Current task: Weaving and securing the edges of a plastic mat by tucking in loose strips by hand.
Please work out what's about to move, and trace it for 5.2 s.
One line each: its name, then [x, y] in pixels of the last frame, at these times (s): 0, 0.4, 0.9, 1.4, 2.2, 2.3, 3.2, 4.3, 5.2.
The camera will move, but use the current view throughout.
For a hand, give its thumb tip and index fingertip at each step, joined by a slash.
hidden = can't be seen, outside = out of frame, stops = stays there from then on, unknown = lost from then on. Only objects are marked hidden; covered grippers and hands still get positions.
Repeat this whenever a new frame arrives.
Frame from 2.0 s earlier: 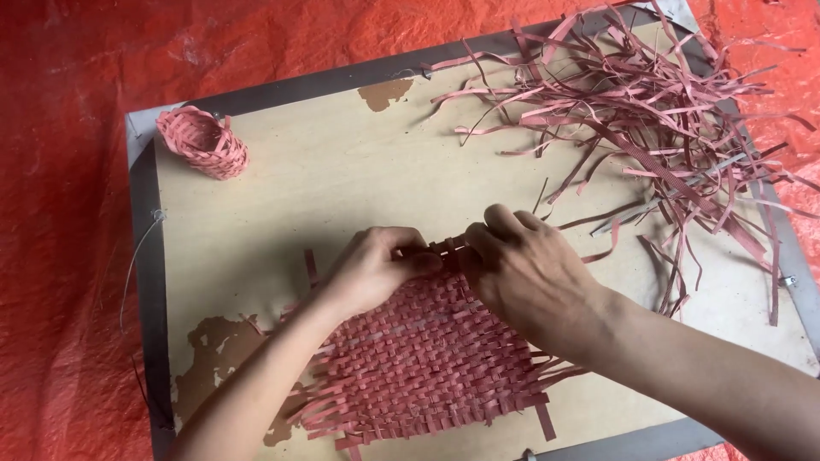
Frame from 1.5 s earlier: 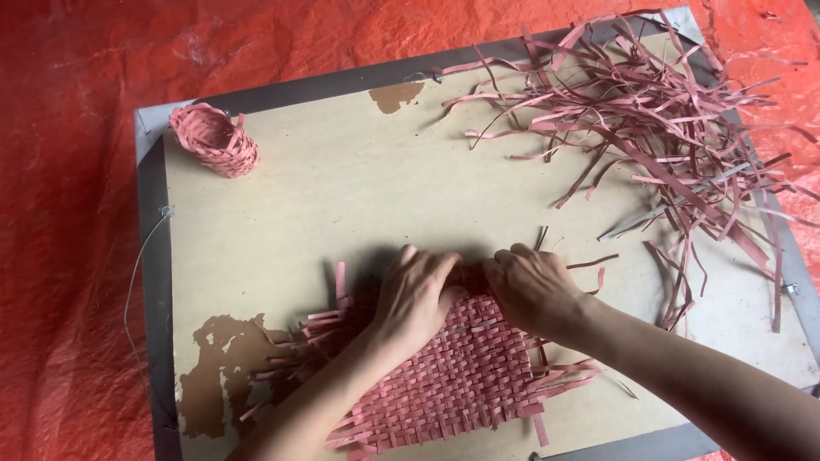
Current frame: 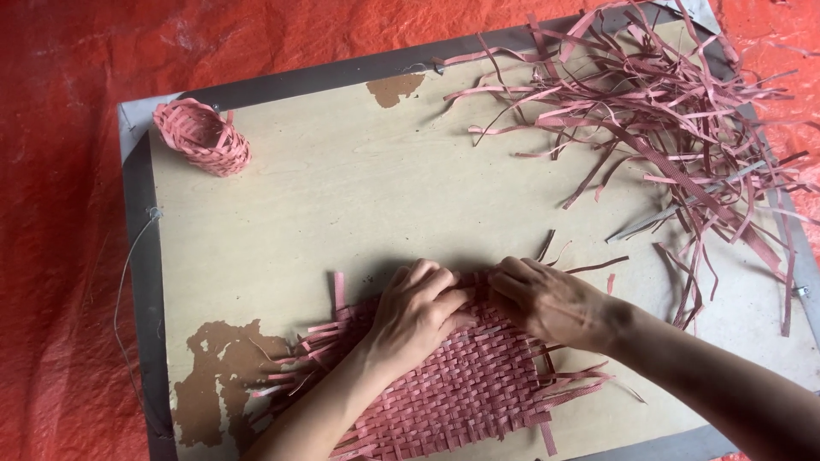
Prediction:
left hand: [469, 318]/[458, 299] [471, 315]/[461, 301] [471, 315]/[463, 299] [468, 316]/[462, 301] [470, 314]/[464, 298] [470, 314]/[463, 301] [449, 303]/[449, 307] [450, 310]/[443, 313] [439, 302]/[440, 295]
right hand: [506, 299]/[511, 301] [495, 297]/[504, 297] [503, 293]/[515, 302] [496, 298]/[501, 304] [491, 295]/[498, 301] [491, 295]/[495, 301] [519, 308]/[487, 281] [505, 292]/[496, 285] [501, 289]/[517, 297]

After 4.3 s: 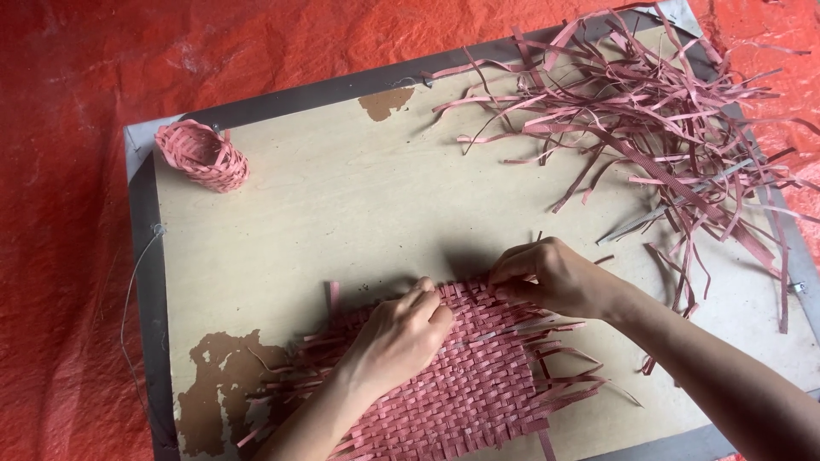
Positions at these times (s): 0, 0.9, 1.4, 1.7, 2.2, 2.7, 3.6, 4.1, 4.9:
left hand: [443, 315]/[436, 318] [433, 308]/[433, 301] [424, 325]/[428, 309] [444, 329]/[420, 338] [418, 331]/[401, 354] [423, 336]/[407, 350] [445, 365]/[421, 328] [447, 366]/[429, 311] [447, 365]/[420, 310]
right hand: [496, 296]/[487, 290] [492, 294]/[509, 301] [492, 299]/[497, 301] [484, 304]/[494, 308] [486, 295]/[492, 298] [476, 296]/[472, 296] [449, 306]/[470, 314] [459, 303]/[468, 311] [449, 313]/[458, 313]

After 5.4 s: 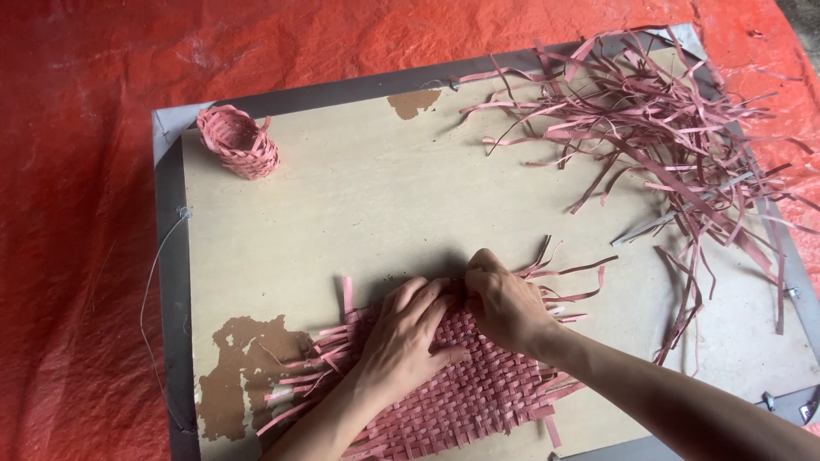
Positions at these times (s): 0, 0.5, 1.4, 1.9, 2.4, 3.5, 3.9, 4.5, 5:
left hand: [472, 354]/[446, 298] [469, 352]/[452, 301] [470, 350]/[450, 290] [471, 349]/[449, 290] [474, 352]/[454, 290] [459, 309]/[466, 289] [455, 316]/[472, 288] [442, 308]/[473, 288] [439, 304]/[473, 285]
right hand: [474, 297]/[478, 305] [477, 295]/[481, 308] [481, 292]/[474, 303] [476, 299]/[475, 306] [486, 295]/[486, 304] [483, 312]/[484, 309] [479, 315]/[487, 317] [478, 303]/[481, 313] [477, 302]/[479, 312]

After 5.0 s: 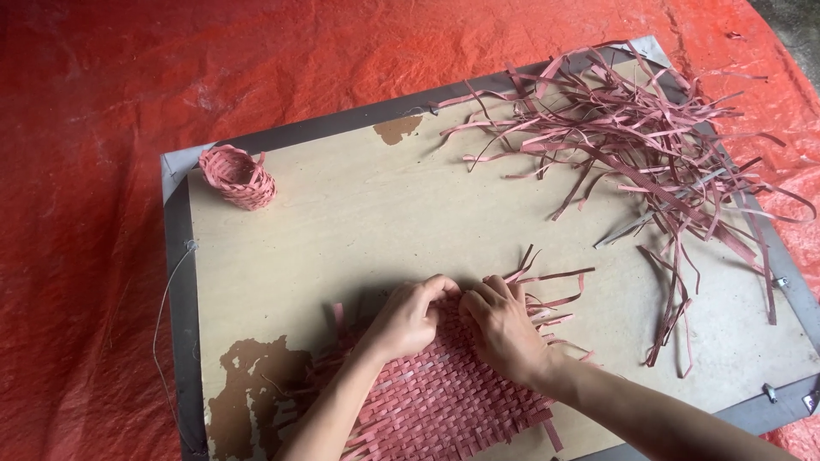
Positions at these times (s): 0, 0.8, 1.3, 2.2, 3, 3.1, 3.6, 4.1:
right hand: [467, 309]/[470, 319] [470, 312]/[471, 322] [468, 316]/[462, 318] [454, 321]/[470, 328] [468, 316]/[461, 313] [467, 315]/[459, 311] stops

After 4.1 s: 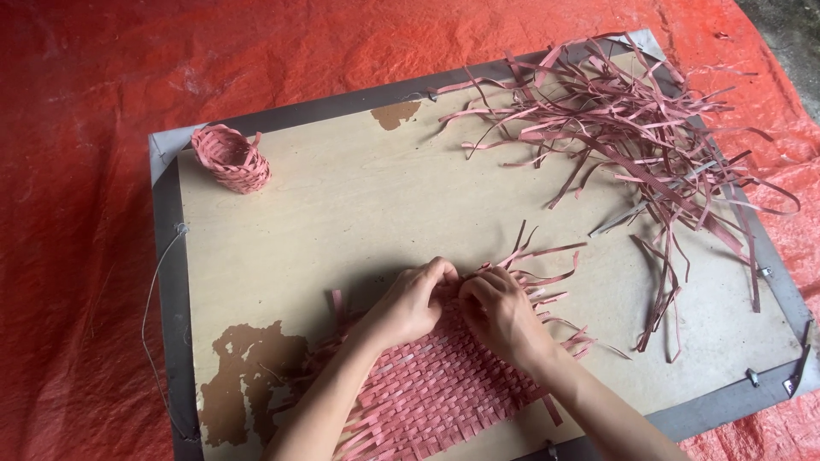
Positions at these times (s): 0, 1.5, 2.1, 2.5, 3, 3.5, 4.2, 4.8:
left hand: [435, 302]/[458, 282] [436, 295]/[460, 278] [428, 306]/[460, 279] [437, 298]/[455, 291] [422, 301]/[462, 275] [421, 296]/[459, 273] [433, 293]/[433, 283] [429, 323]/[411, 347]
right hand: [460, 301]/[462, 302] [451, 302]/[459, 304] [457, 309]/[467, 312] [462, 305]/[456, 302] [457, 306]/[462, 307] [454, 308]/[459, 301] [469, 312]/[463, 291] [475, 311]/[455, 273]

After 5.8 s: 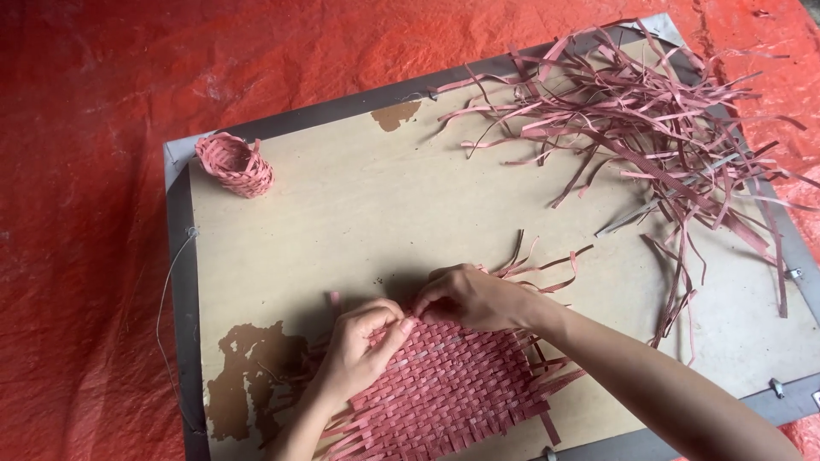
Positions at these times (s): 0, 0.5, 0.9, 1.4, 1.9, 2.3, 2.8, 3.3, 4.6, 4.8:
left hand: [410, 324]/[406, 340] [435, 347]/[408, 287] [434, 344]/[413, 293] [426, 321]/[428, 302] [416, 319]/[426, 303] [418, 317]/[425, 303] [416, 317]/[423, 304] [415, 316]/[424, 303] [419, 310]/[433, 296] [417, 310]/[433, 297]
right hand: [425, 321]/[416, 321] [441, 318]/[453, 316] [448, 305]/[457, 309] [446, 317]/[451, 312] [439, 316]/[446, 307] [443, 315]/[444, 311] [440, 318]/[448, 313] [441, 318]/[442, 308] [444, 317]/[451, 317] [442, 309]/[451, 311]

